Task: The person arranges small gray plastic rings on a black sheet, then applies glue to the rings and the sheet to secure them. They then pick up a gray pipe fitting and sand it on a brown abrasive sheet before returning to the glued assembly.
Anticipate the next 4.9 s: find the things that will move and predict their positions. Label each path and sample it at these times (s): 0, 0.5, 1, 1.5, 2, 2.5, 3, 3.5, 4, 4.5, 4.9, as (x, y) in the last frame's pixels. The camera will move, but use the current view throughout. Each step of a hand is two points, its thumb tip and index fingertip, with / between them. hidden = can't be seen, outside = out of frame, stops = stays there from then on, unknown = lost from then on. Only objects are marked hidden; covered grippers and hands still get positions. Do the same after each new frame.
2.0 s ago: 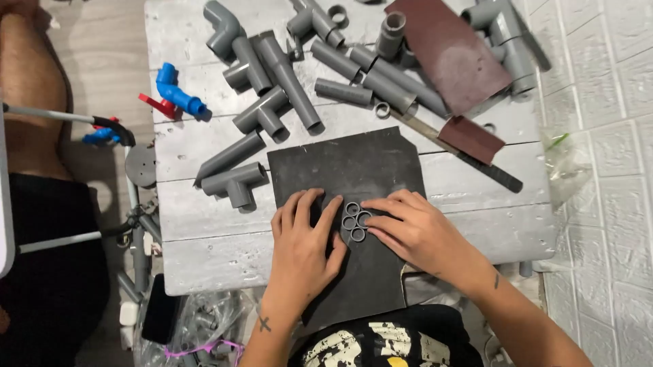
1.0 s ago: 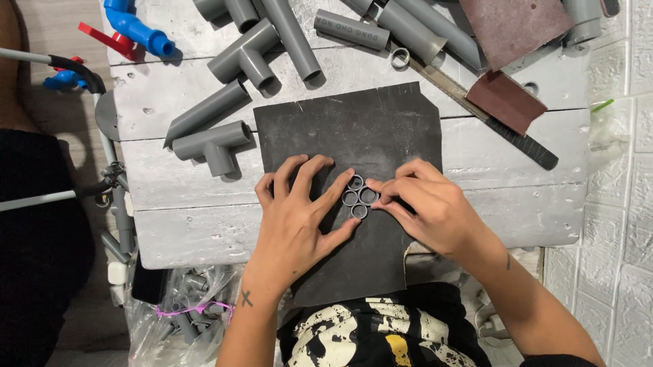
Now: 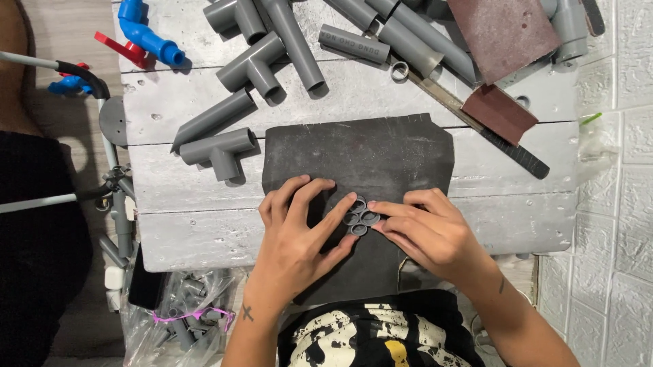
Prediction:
cluster of gray plastic rings: (360, 217) (358, 216) (357, 211) stops
left hand: (352, 236)/(353, 196) (351, 235)/(351, 196) (354, 239)/(346, 189) (362, 237)/(352, 192) (369, 250)/(352, 178) (239, 218)/(234, 228) (430, 179)/outside (323, 188)/(295, 216) (364, 242)/(322, 199) (371, 231)/(323, 189) (373, 234)/(324, 191)
right hand: (381, 231)/(382, 228) (380, 229)/(381, 225) (382, 225)/(380, 216) (379, 222)/(377, 214) (381, 223)/(378, 207) (469, 192)/(440, 200) outside outside (375, 223)/(373, 215) (378, 212)/(372, 205) (378, 215)/(372, 208)

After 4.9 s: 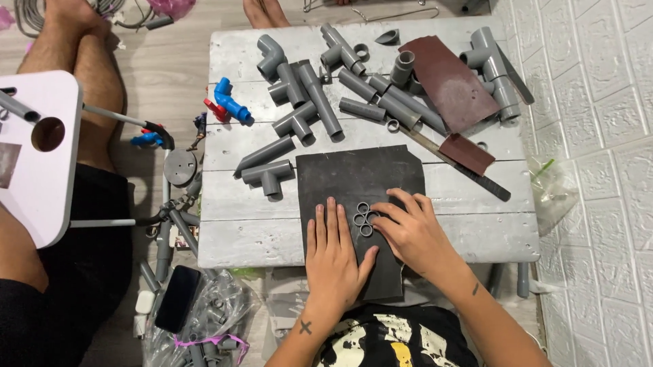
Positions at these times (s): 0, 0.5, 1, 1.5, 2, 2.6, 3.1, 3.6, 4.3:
black sandpaper sheet: (359, 219) (359, 219) (359, 219) (359, 219) (359, 219) (367, 208) (344, 195) (336, 209) (389, 198)
cluster of gray plastic rings: (365, 219) (364, 219) (364, 217) (364, 217) (366, 218) (381, 214) (361, 204) (350, 200) (374, 206)
left hand: (376, 248)/(338, 208) (377, 247)/(339, 208) (378, 245)/(341, 206) (378, 245)/(340, 206) (377, 246)/(342, 206) (295, 305)/(296, 226) (324, 258)/(322, 246) (322, 270)/(317, 251) (361, 235)/(351, 236)
right hand: (379, 228)/(375, 221) (378, 224)/(376, 222) (375, 219)/(377, 224) (374, 221)/(373, 217) (376, 222)/(377, 222) (383, 232)/(386, 228) (366, 219)/(367, 214) (367, 266)/(356, 255) (385, 232)/(373, 221)

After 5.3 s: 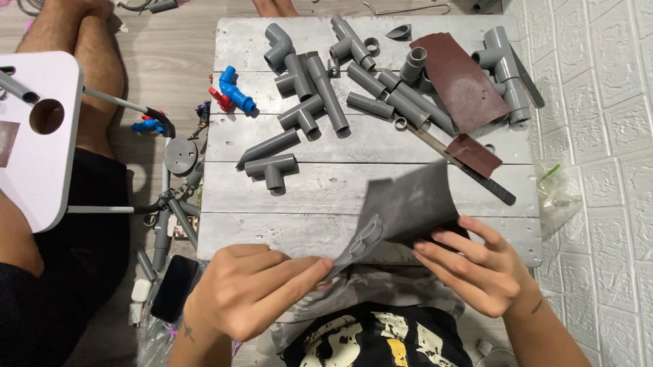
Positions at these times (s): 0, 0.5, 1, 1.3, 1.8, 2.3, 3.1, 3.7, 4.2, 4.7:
black sandpaper sheet: (393, 216) (367, 235) (350, 249) (355, 257) (355, 242) (354, 232) (384, 229) (393, 212) (374, 255) (397, 232)
cluster of gray plastic rings: (365, 238) hidden hidden hidden hidden hidden (361, 236) (364, 252) (368, 269) (395, 253)
left hand: (324, 273)/(323, 263) (259, 228)/(256, 224) (295, 232)/(302, 219) (294, 230)/(290, 221) (339, 219)/(328, 199) (339, 212)/(351, 215) (339, 249)/(353, 238) (345, 255)/(336, 255) (283, 260)/(329, 195) (278, 227)/(315, 198)
right hand: (423, 251)/(419, 258) (446, 247)/(445, 248) (364, 217)/(353, 190) (376, 231)/(373, 220) (359, 209)/(365, 206) (369, 203)/(381, 216) (384, 243)/(386, 247) (387, 231)/(382, 241) (387, 240)/(395, 241) (397, 231)/(391, 229)

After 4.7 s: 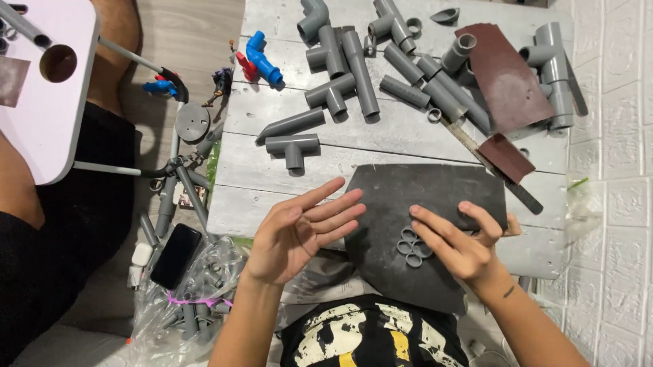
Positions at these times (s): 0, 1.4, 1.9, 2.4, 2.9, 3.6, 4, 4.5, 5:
black sandpaper sheet: (418, 226) (398, 205) (406, 209) (413, 206) (418, 209) (418, 206) (413, 207) (438, 192) (414, 223)
cluster of gray plastic rings: (413, 247) (415, 240) (419, 242) (427, 244) (434, 243) (445, 238) (443, 237) (452, 234) (457, 235)
left hand: (300, 209)/(339, 182) (387, 208)/(399, 197) (405, 209)/(390, 214) (409, 208)/(405, 212) (414, 229)/(404, 150) (396, 213)/(401, 182) (400, 184)/(402, 162) (422, 218)/(407, 207) (433, 196)/(410, 207)
right hand: (418, 225)/(412, 223) (417, 254)/(409, 228) (400, 246)/(412, 247) (406, 246)/(414, 242) (415, 255)/(414, 239) (419, 240)/(426, 233) (425, 247)/(428, 222) (436, 244)/(458, 216) (440, 244)/(466, 230)

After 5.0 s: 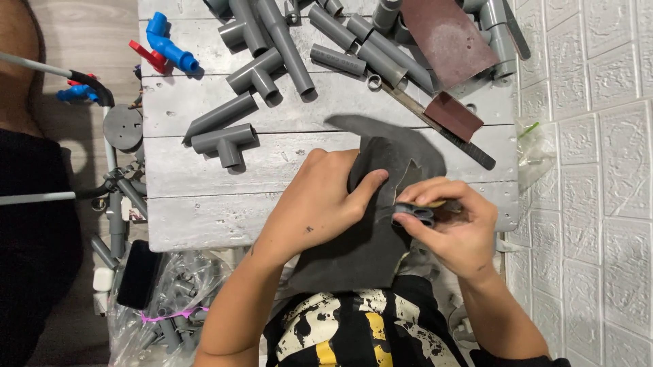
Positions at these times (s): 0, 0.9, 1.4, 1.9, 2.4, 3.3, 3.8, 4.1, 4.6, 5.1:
black sandpaper sheet: (367, 209) (379, 193) (371, 195) (393, 138) (432, 145) (472, 160) (440, 101) (190, 72) outside (204, 322)
cluster of gray plastic rings: (414, 212) (427, 194) (429, 206) (416, 189) (424, 209) (435, 233) (444, 249) (447, 234) (356, 213) (351, 183)
left hand: (378, 178)/(357, 193) (376, 155)/(367, 165) (387, 164)/(362, 168) (360, 232)/(321, 133) (374, 186)/(358, 165) (449, 155)/(436, 146) (370, 92)/(358, 95) outside (8, 357)/outside (173, 292)/(153, 295)
right hand: (399, 224)/(423, 206) (405, 203)/(427, 174) (410, 214)/(426, 185) (401, 193)/(430, 156) (408, 216)/(428, 186) (439, 202)/(463, 202) (455, 223)/(474, 247) (467, 212)/(470, 183) (377, 199)/(382, 178) (369, 173)/(378, 160)

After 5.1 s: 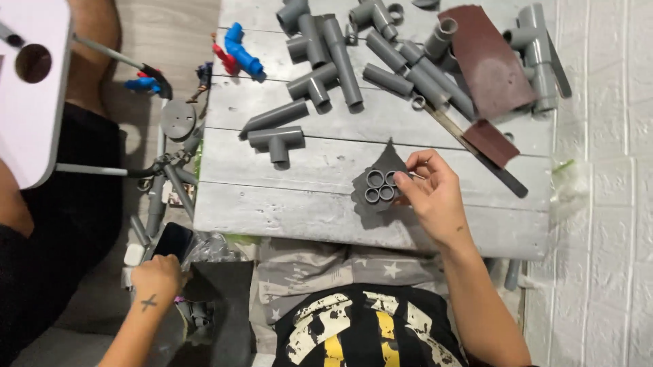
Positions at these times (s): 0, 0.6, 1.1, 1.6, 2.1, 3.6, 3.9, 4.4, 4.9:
black sandpaper sheet: (212, 311) (212, 284) stops
cluster of gray plastic rings: (382, 187) (373, 181) (374, 176) (379, 172) (385, 175) (385, 246) (380, 253) (373, 245) (371, 237)
left hand: (187, 278)/(168, 278) (450, 292)/(480, 247) (361, 194)/(365, 154) (349, 186)/(355, 145) (331, 170)/(338, 196) (324, 275)/(344, 205) (354, 290)/(348, 239) (358, 278)/(341, 232) (358, 269)/(344, 229)
right hand: (398, 180)/(407, 169) (487, 248)/(470, 210) (365, 190)/(360, 176) (378, 191)/(373, 178) (373, 193)/(375, 174) (411, 260)/(415, 262) (412, 262)/(410, 266) (424, 264)/(418, 238) (386, 260)/(396, 232)

